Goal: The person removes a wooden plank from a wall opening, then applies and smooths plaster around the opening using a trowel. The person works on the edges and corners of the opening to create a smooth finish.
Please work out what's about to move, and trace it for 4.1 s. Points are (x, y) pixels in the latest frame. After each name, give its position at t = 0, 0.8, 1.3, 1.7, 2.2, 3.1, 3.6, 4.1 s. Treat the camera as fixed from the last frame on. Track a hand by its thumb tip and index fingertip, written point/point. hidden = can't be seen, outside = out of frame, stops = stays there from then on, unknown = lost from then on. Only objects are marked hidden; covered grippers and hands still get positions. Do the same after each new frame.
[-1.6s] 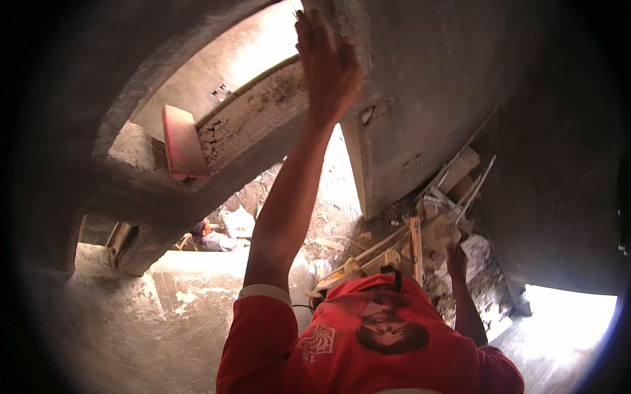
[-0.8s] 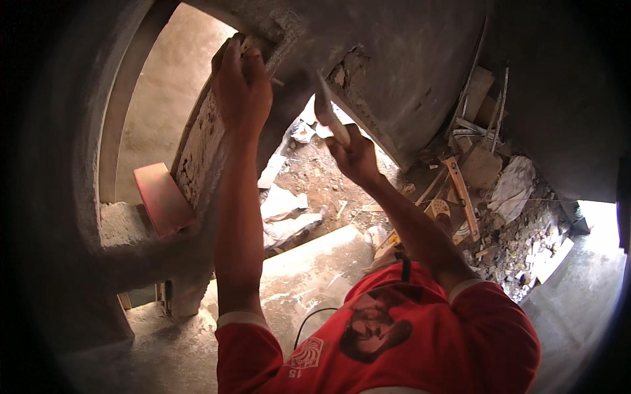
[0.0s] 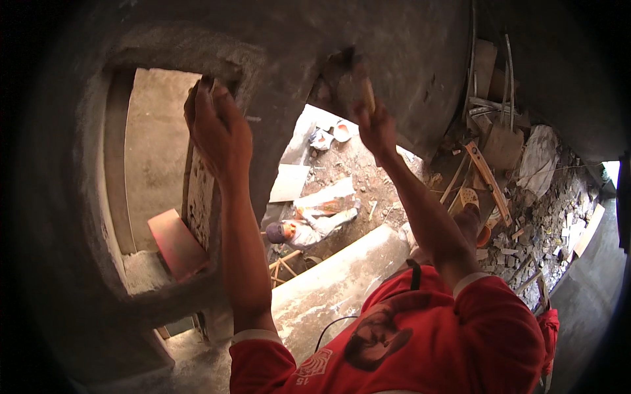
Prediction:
wooden-handled hatchet hammer: (367, 91) (360, 125) (356, 149) (368, 118) (368, 141) (362, 119) (363, 162) (361, 117)
right hand: (352, 110)/(359, 112) (343, 132)/(351, 130) (343, 151)/(350, 152) (351, 133)/(359, 137) (352, 136)/(355, 139) (348, 133)/(355, 132) (345, 134)/(351, 128) (348, 130)/(354, 128)

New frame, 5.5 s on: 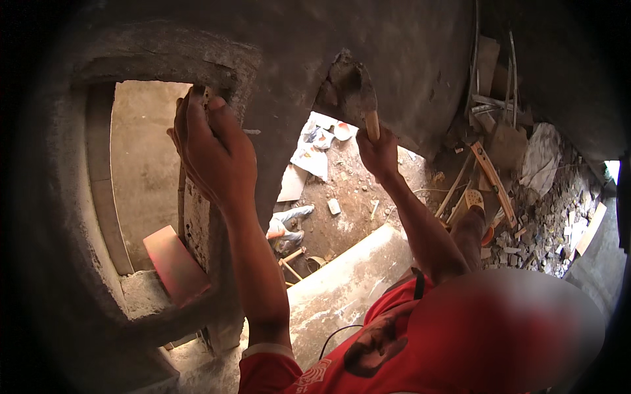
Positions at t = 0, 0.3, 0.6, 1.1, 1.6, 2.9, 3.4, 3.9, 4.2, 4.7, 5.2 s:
wooden-handled hatchet hammer: (371, 116) (360, 113) (354, 128) (376, 145) (363, 120) (365, 120) (376, 122) (363, 107) (361, 113) (366, 129) (360, 113)
right hand: (352, 135)/(360, 131) (351, 130)/(359, 133) (349, 137)/(355, 135) (358, 138)/(366, 141) (361, 133)/(365, 134) (360, 132)/(365, 126) (363, 124)/(368, 120) (361, 126)/(368, 124) (354, 129)/(364, 121) (351, 135)/(355, 130) (347, 132)/(357, 143)

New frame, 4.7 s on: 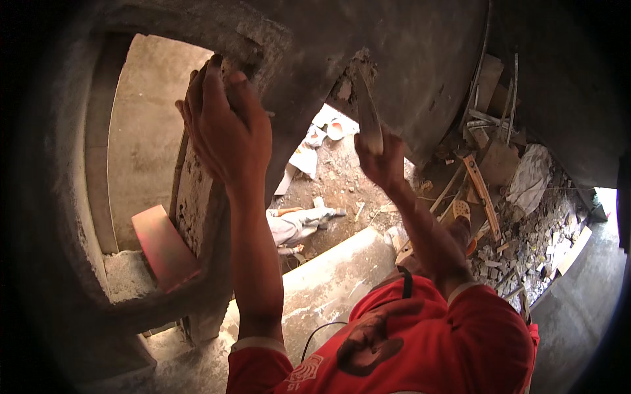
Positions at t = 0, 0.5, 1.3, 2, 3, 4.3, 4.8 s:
wooden-handled hatchet hammer: (372, 132) (368, 116) (380, 121) (365, 129) (379, 129) (335, 153) (331, 141)
left hand: (237, 75)/(218, 61) (236, 75)/(217, 63) (236, 75)/(216, 62) (233, 76)/(215, 62) (236, 79)/(214, 66) (272, 86)/(226, 64) (261, 85)/(223, 67)
right hand: (356, 136)/(361, 132) (353, 133)/(361, 144) (356, 134)/(362, 148) (343, 137)/(351, 149) (349, 141)/(352, 155) (328, 154)/(341, 146) (323, 147)/(336, 141)

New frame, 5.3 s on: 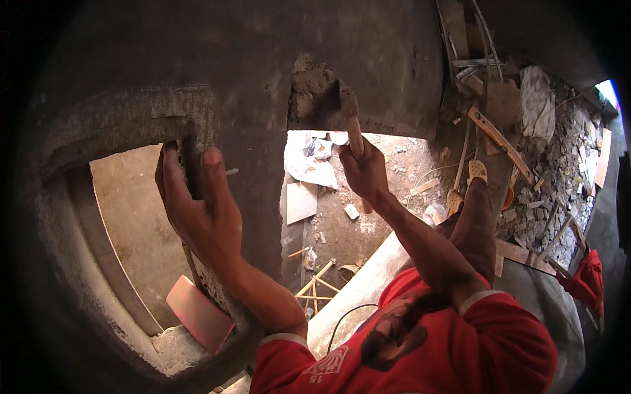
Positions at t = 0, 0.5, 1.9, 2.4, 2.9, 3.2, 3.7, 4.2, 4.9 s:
wooden-handled hatchet hammer: (353, 128) (328, 169) (338, 140) (319, 205) (354, 132) (340, 153) (356, 130) (377, 151) (376, 175)
left hand: (208, 148)/(175, 143) (194, 152)/(179, 147) (196, 155)/(175, 145) (192, 156)/(174, 149) (194, 158)/(174, 149) (191, 156)/(174, 148) (196, 155)/(176, 147) (206, 151)/(183, 142) (210, 148)/(183, 138)
right hand: (332, 157)/(337, 141) (327, 175)/(337, 162) (329, 155)/(336, 146) (322, 186)/(326, 166) (341, 159)/(346, 154) (339, 167)/(339, 153) (339, 149)/(346, 152) (358, 165)/(369, 173) (366, 182)/(374, 180)

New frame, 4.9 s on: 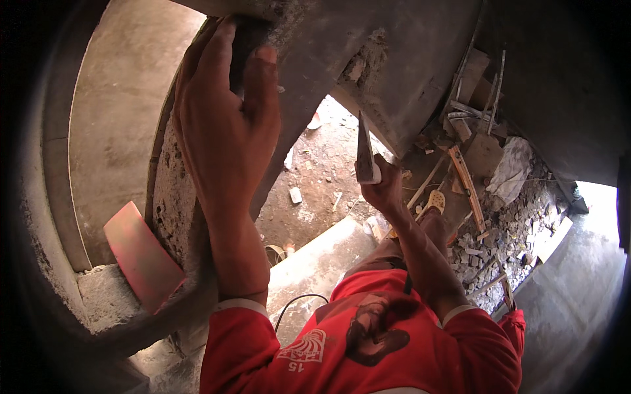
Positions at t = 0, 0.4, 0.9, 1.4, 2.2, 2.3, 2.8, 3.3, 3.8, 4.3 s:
wooden-handled hatchet hammer: (369, 165) (375, 141) (389, 135) (383, 152) (369, 122) (381, 125) (404, 152) (374, 121) (407, 137) (377, 115)
left hand: (269, 52)/(233, 30) (264, 51)/(229, 28) (270, 51)/(236, 22) (267, 50)/(231, 27) (266, 51)/(238, 20) (265, 48)/(237, 19) (270, 51)/(241, 19) stops
right hand: (357, 168)/(364, 169) (353, 148)/(360, 158) (355, 134)/(356, 148) (344, 137)/(348, 149) (352, 130)/(355, 142) (353, 129)/(356, 141) (353, 130)/(355, 138) (349, 133)/(352, 143) (360, 127)/(361, 136) (358, 124)/(355, 135)

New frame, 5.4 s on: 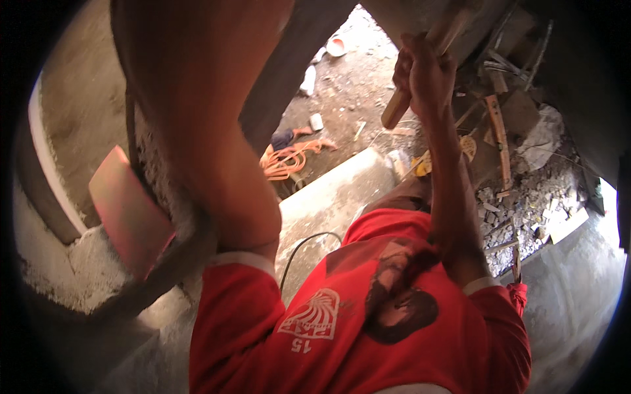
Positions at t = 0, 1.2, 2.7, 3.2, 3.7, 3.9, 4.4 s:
wooden-handled hatchet hammer: (444, 32) (440, 74) (399, 90) (412, 32) (435, 59) (419, 33) (451, 42)
right hand: (405, 38)/(409, 53) (405, 72)/(413, 60) (388, 76)/(401, 70) (389, 37)/(389, 51) (404, 52)/(409, 58) (399, 41)/(402, 52) (421, 38)/(421, 58)

